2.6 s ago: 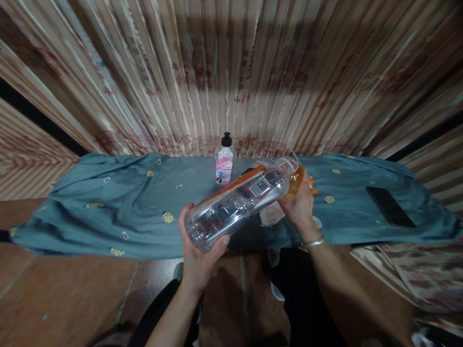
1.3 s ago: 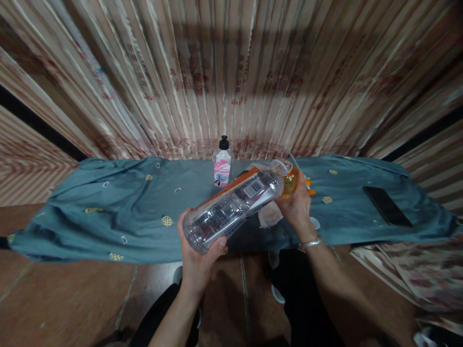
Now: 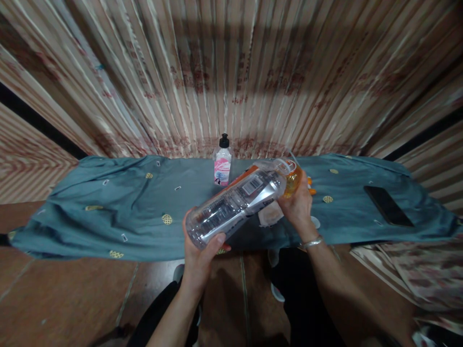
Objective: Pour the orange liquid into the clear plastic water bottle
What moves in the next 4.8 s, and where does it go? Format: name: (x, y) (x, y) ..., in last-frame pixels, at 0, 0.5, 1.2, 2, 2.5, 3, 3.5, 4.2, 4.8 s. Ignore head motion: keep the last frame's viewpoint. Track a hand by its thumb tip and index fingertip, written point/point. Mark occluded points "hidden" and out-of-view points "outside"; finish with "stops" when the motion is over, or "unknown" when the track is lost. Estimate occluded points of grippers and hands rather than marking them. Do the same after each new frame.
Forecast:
left hand: (221, 231)/(202, 212) (231, 237)/(195, 208) (227, 238)/(192, 208) (226, 238)/(189, 207) (224, 240)/(188, 209) (223, 240)/(189, 208) (219, 243)/(188, 208) (221, 240)/(188, 208) (220, 236)/(186, 205)

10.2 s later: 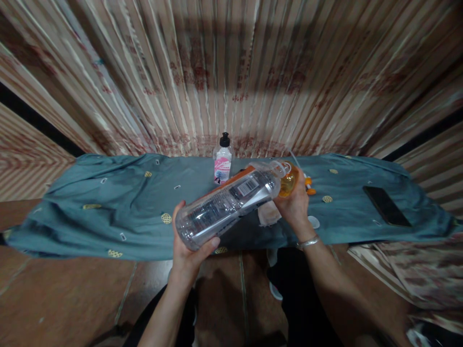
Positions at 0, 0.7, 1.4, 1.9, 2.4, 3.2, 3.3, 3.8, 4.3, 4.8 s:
large clear plastic bottle with orange label: (229, 204) (229, 205) (229, 205) (229, 204) (229, 204) (229, 204) (229, 204) (226, 206) (220, 207) (216, 208)
left hand: (219, 236)/(183, 203) (216, 235)/(183, 203) (216, 235)/(183, 202) (216, 234)/(182, 201) (215, 234)/(182, 201) (215, 234)/(182, 201) (215, 234)/(182, 201) (214, 235)/(180, 203) (207, 236)/(174, 203) (203, 239)/(169, 203)

